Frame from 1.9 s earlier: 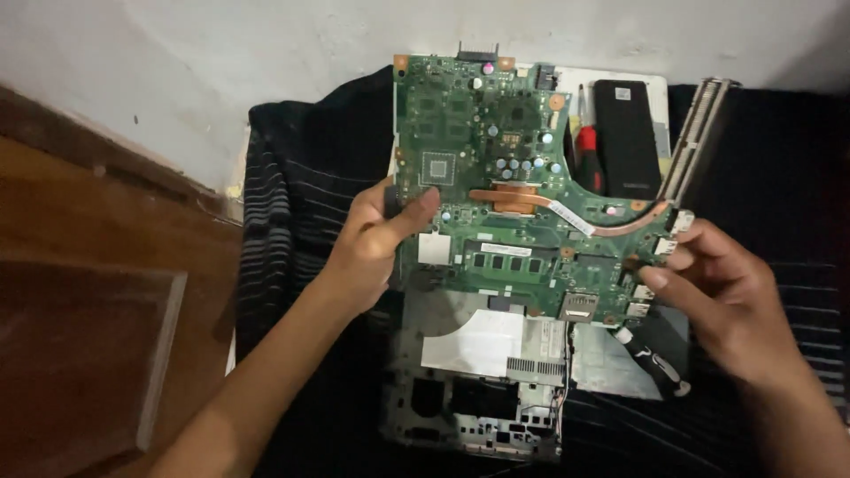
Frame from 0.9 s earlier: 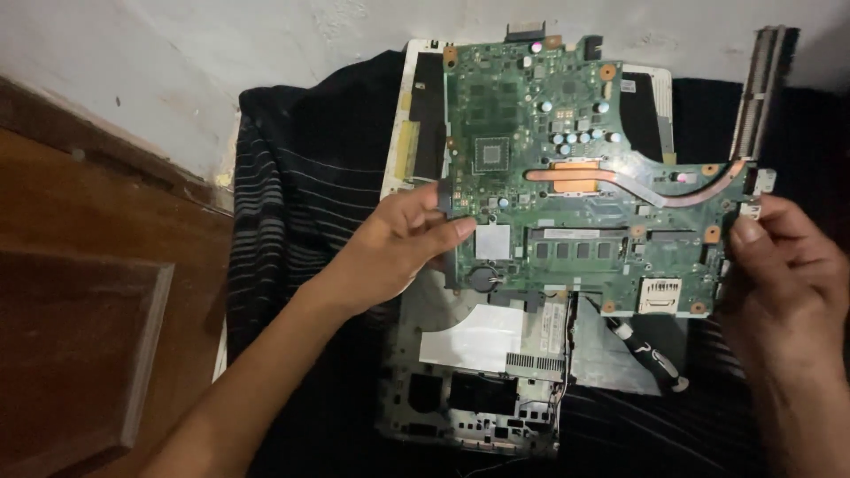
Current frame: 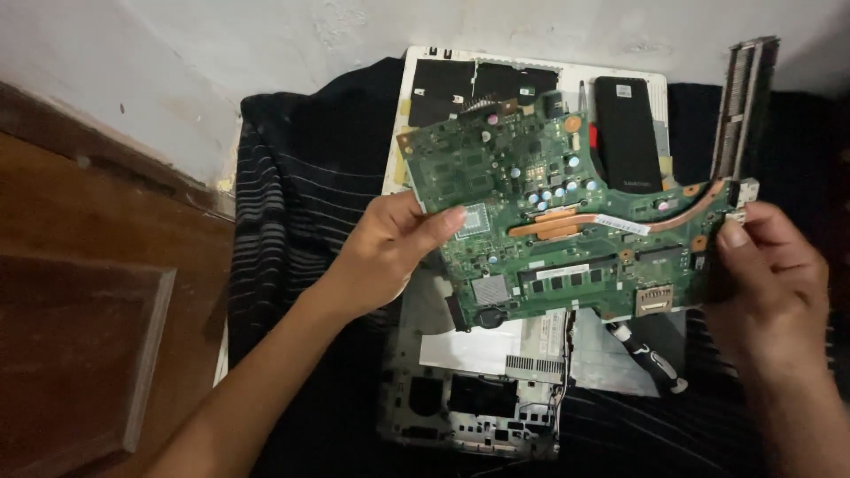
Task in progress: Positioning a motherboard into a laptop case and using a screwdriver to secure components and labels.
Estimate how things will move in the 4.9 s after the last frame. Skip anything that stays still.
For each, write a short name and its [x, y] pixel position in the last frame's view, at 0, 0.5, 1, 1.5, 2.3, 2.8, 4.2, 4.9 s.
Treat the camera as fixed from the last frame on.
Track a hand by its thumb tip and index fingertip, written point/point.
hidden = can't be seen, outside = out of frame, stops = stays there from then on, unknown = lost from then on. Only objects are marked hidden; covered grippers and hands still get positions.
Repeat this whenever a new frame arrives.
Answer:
green laptop motherboard with copper heat pipe: [558, 228] [559, 188] [621, 202] [676, 281] [517, 367] [499, 316] [507, 321] [526, 309]
black and white screwdriver: [643, 353] [643, 353] [643, 353] [643, 353] [643, 353] [643, 353] [701, 325] [762, 314]
left hand: [461, 216]/[401, 247] [436, 194]/[386, 237] [481, 235]/[433, 280] [383, 161]/[469, 167] [472, 248]/[482, 255] [429, 222]/[415, 234] [575, 302]/[576, 288] [643, 316]/[624, 304]
right hand: [728, 229]/[718, 219] [728, 247]/[716, 205] [622, 281]/[667, 343] [760, 298]/[738, 280] [612, 334]/[606, 338] [586, 282]/[580, 247] [672, 348]/[666, 337] [710, 339]/[698, 310]

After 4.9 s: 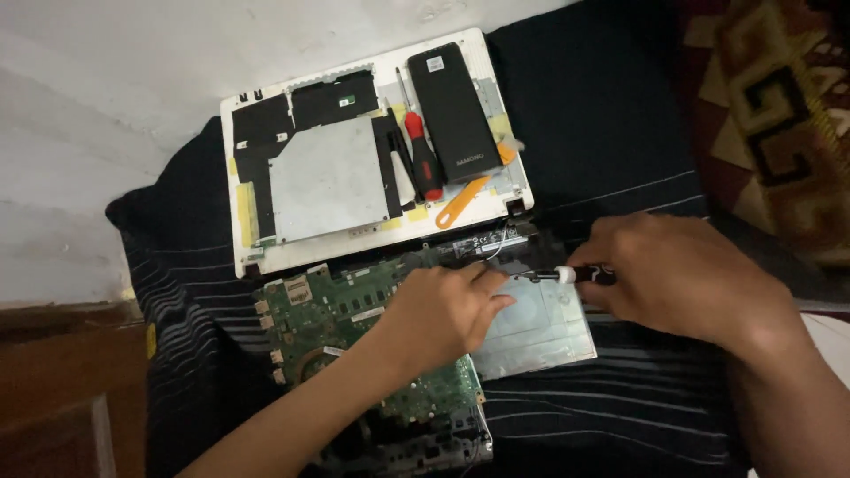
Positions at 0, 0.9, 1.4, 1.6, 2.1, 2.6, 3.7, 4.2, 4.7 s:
green laptop motherboard with copper heat pipe: [372, 348] [372, 348] [372, 348] [372, 348] [365, 348] [339, 349] [334, 353] stops
black and white screwdriver: [584, 275] [579, 275] [570, 280] [563, 292] [477, 305] [395, 365] [292, 377] [315, 369] [304, 370]
left hand: [508, 299]/[495, 289] [507, 303]/[491, 304] [498, 301]/[485, 297] [491, 294]/[473, 303] [387, 318]/[382, 298] [348, 337]/[352, 296] [330, 357]/[367, 305] [335, 353]/[368, 305] [332, 362]/[364, 312]
right hand: [578, 301]/[570, 269] [578, 296]/[566, 269] [564, 301]/[559, 276] [557, 311]/[553, 295] [516, 323]/[497, 294] [456, 363]/[454, 331] [379, 380]/[361, 337] [397, 377]/[376, 330] [384, 378]/[372, 333]

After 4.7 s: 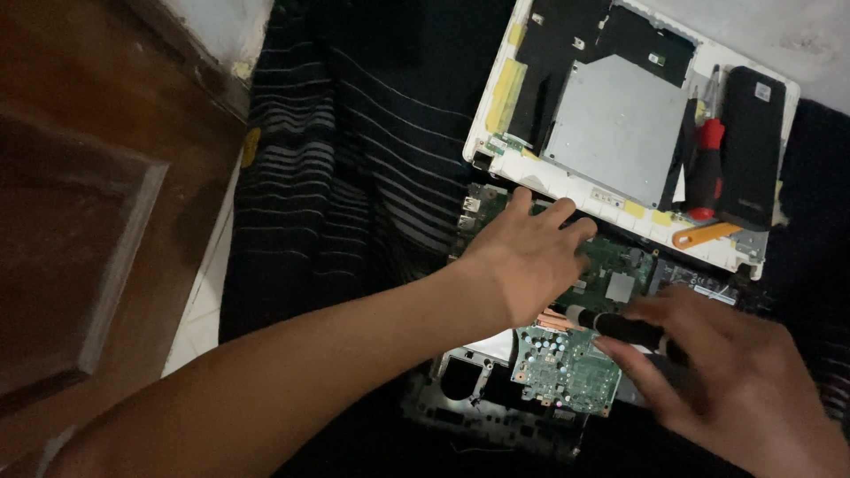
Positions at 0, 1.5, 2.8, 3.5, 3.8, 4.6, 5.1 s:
black and white screwdriver: [622, 328] [607, 320] [584, 306] [618, 310] [608, 315] stops
left hand: [511, 307]/[563, 277] [518, 296]/[555, 278] [524, 314]/[574, 273] [524, 290]/[534, 277] [520, 298]/[552, 275] [521, 292]/[537, 279] [520, 298]/[546, 280]
right hand: [608, 363]/[626, 316] [591, 351]/[610, 327] [578, 334]/[575, 306] [602, 340]/[623, 294] [585, 356]/[605, 299] [609, 353]/[612, 295] [602, 358]/[610, 295]

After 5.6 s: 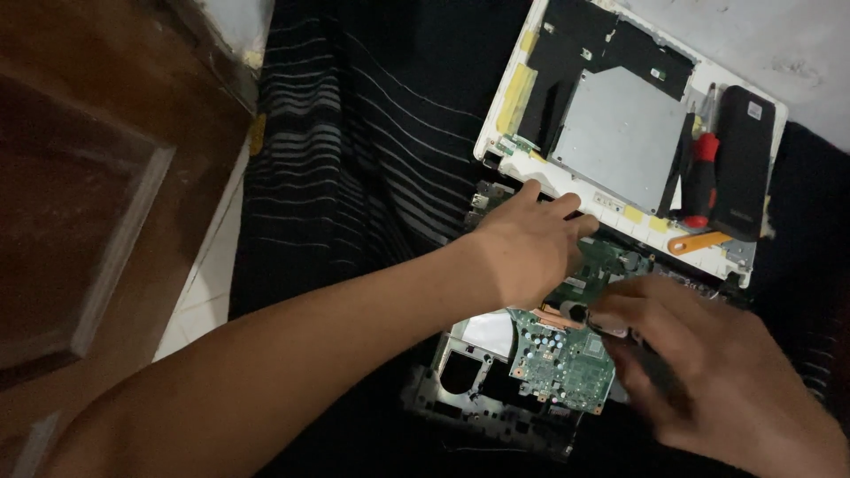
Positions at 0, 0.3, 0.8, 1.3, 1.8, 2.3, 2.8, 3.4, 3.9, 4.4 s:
black and white screwdriver: [604, 321] [606, 320] [612, 316] [613, 320] [610, 322] [608, 321] [614, 324] [615, 315] [622, 320] [621, 319]
right hand: [608, 363]/[592, 307] [606, 353]/[596, 307] [590, 348]/[605, 301] [607, 359]/[608, 309] [605, 345]/[611, 309] [592, 358]/[601, 307] [609, 349]/[610, 313] [610, 339]/[616, 305] [613, 346]/[622, 291] [599, 343]/[630, 279]

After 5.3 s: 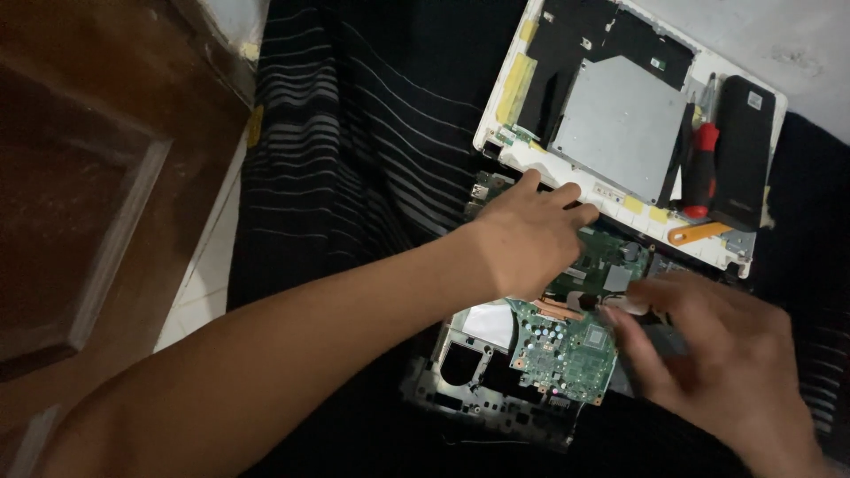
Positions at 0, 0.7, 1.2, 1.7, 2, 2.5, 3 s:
black and white screwdriver: [616, 304] [617, 302] [616, 311] [604, 314] [599, 310] [593, 306] [663, 314]
left hand: [533, 287]/[543, 269] [531, 284]/[543, 268] [530, 286]/[546, 269] [536, 291]/[550, 267] [536, 291]/[548, 269] [535, 285]/[551, 267] [516, 279]/[564, 265]
right hand: [611, 318]/[629, 298] [612, 318]/[627, 297] [597, 337]/[623, 301] [594, 343]/[607, 297] [597, 348]/[602, 309] [595, 337]/[604, 313] [650, 340]/[684, 308]

